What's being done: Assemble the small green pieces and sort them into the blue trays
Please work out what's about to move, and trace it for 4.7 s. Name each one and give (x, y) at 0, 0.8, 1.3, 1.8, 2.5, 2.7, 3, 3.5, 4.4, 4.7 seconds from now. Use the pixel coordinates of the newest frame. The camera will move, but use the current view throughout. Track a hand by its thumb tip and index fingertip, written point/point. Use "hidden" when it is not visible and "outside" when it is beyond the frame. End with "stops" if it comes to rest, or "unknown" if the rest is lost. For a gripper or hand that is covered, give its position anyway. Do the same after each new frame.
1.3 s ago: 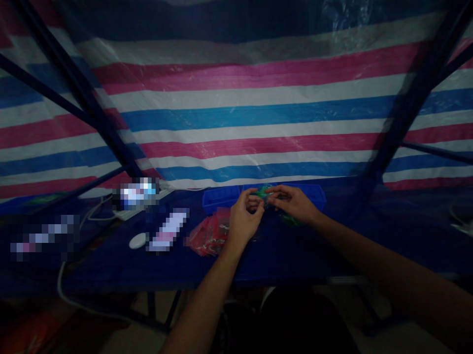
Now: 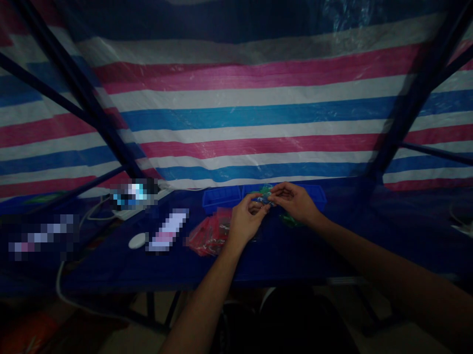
small clear plastic bag: (266, 201) (264, 200) (265, 202) (265, 203) (264, 200) (265, 200) (275, 184) (296, 187) (294, 196) (294, 196)
pink zip bag of small parts: (217, 229) (217, 229) (217, 229) (217, 229) (217, 229) (217, 229) (217, 229) (217, 229) (217, 229) (238, 216)
left hand: (269, 206)/(264, 196) (268, 205)/(261, 192) (263, 201)/(267, 199) (266, 206)/(263, 201) (266, 203)/(256, 194) (264, 200)/(257, 191) (263, 209)/(263, 207) (262, 217)/(261, 212) (243, 216)/(236, 205) (238, 221)/(242, 210)
right hand: (271, 200)/(272, 193) (270, 203)/(268, 191) (270, 204)/(267, 200) (270, 202)/(268, 194) (269, 207)/(269, 197) (270, 207)/(270, 197) (282, 188)/(284, 182) (298, 184)/(295, 181) (264, 220)/(259, 217) (265, 218)/(261, 215)

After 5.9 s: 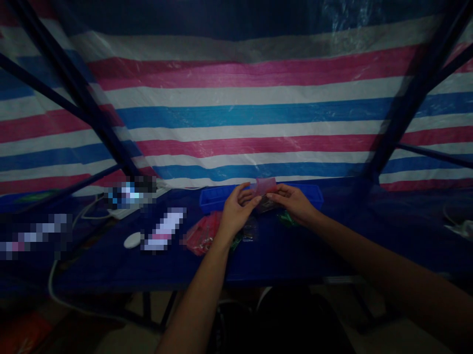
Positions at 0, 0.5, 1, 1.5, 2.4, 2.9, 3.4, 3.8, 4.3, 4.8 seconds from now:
pink zip bag of small parts: (264, 193) (261, 206) (264, 202) (262, 205) (262, 203) (263, 202) (263, 196) stops
left hand: (260, 198)/(251, 184) (262, 205)/(259, 197) (262, 202)/(260, 199) (263, 210)/(261, 206) (262, 208)/(260, 205) (261, 208)/(261, 206) (264, 210)/(261, 204) (259, 201)/(253, 193) (257, 202)/(253, 193) (249, 202)/(255, 197)
right hand: (269, 197)/(269, 193) (268, 201)/(267, 197) (269, 198)/(268, 194) (268, 201)/(266, 198) (268, 209)/(265, 202) (269, 208)/(265, 201) (270, 201)/(270, 194) (271, 196)/(273, 192) (273, 196)/(272, 192) (278, 194)/(274, 193)

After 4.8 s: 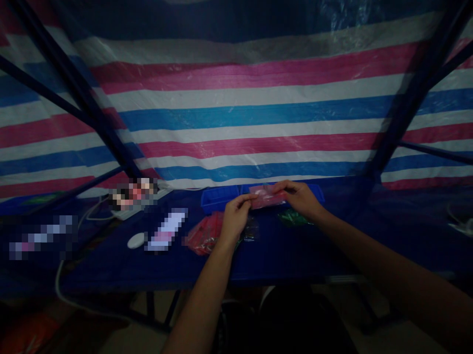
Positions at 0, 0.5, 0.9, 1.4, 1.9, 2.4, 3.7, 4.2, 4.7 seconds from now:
pink zip bag of small parts: (267, 196) (264, 196) (230, 186) (227, 184) (223, 191) (219, 198) stops
pink zip bag of small parts: (211, 229) (211, 229) (211, 229) (211, 229) (211, 229) (230, 218) (257, 203) (257, 201) (263, 206)
left hand: (250, 202)/(257, 197) (260, 201)/(256, 196) (231, 191)/(218, 181) (222, 188)/(227, 181) (237, 199)/(233, 198) (235, 222)/(227, 216) (254, 195)/(255, 188) (253, 198)/(249, 187) (258, 203)/(256, 193)
right hand: (279, 193)/(275, 193) (280, 197)/(269, 196) (274, 195)/(268, 195) (279, 194)/(271, 194) (278, 197)/(269, 198) (275, 201)/(267, 202) (269, 204)/(266, 192) (269, 205)/(269, 197) (269, 204)/(268, 201)

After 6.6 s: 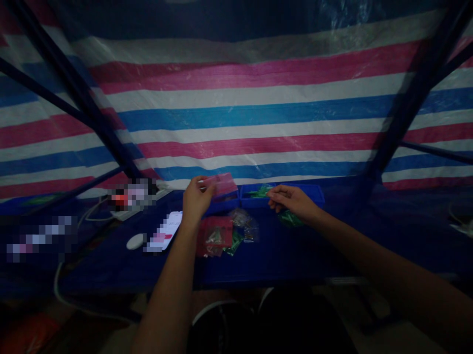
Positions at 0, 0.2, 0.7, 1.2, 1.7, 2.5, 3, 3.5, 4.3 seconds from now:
pink zip bag of small parts: (221, 187) (222, 194) stops
pink zip bag of small parts: (217, 235) (217, 235) (217, 235) (224, 231) (232, 206) (267, 195) (267, 198) stops
left hand: (216, 186)/(209, 180) (217, 193)/(210, 182) (227, 196)/(222, 194) (222, 221)/(221, 220) (230, 204)/(235, 192) (262, 200)/(256, 186) (260, 201)/(256, 190) (259, 199)/(258, 196) (271, 212)/(268, 201)
right hand: (270, 196)/(270, 198) (269, 198)/(269, 200) (267, 202)/(267, 205) (266, 204)/(266, 207) (267, 204)/(266, 205) (271, 197)/(271, 194) (271, 198)/(269, 195) (270, 200)/(268, 198) (273, 194)/(272, 193)

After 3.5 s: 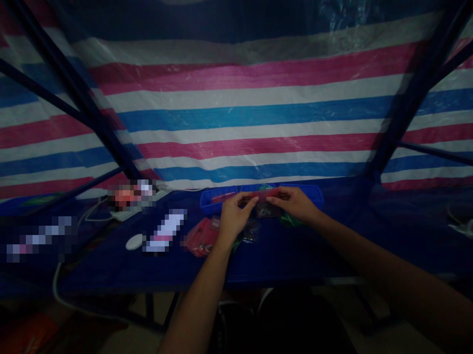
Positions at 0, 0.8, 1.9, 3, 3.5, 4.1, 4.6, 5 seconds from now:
pink zip bag of small parts: (265, 203) (266, 200) (274, 200) (265, 203) (252, 198) (227, 194) (219, 198) (219, 198)
left hand: (258, 200)/(257, 197) (270, 213)/(267, 201) (261, 205)/(260, 190) (254, 191)/(256, 199) (250, 199)/(250, 194) (222, 195)/(225, 191) (227, 191)/(220, 195) (237, 194)/(225, 203)
right hand: (269, 200)/(267, 198) (272, 195)/(271, 194) (271, 196)/(272, 195) (271, 197)/(269, 190) (273, 190)/(271, 190) (272, 193)/(268, 195) (268, 198)/(267, 201) (261, 236)/(252, 224)

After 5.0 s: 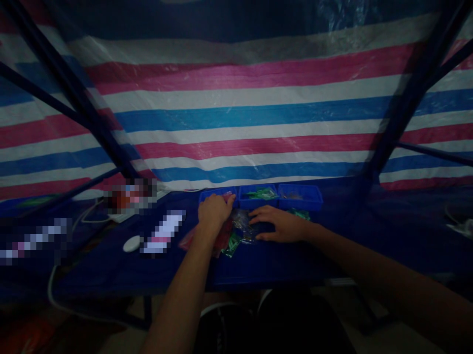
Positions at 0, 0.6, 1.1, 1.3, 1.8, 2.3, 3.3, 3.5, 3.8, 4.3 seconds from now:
small clear plastic bag: (241, 218) (251, 210) (260, 203) (262, 204) (263, 203) (262, 201) stops
left hand: (236, 195)/(224, 204) (263, 204)/(267, 202) (259, 204)/(257, 196) (261, 206)/(257, 195) (263, 209)/(260, 198) (262, 206)/(257, 196) (260, 205)/(253, 192) stops
right hand: (260, 237)/(250, 225) (263, 221)/(258, 218) (264, 207)/(264, 195) (265, 206)/(265, 195) (265, 205)/(266, 196) (266, 203)/(266, 196) (266, 203)/(268, 196) (265, 203)/(268, 196) stops

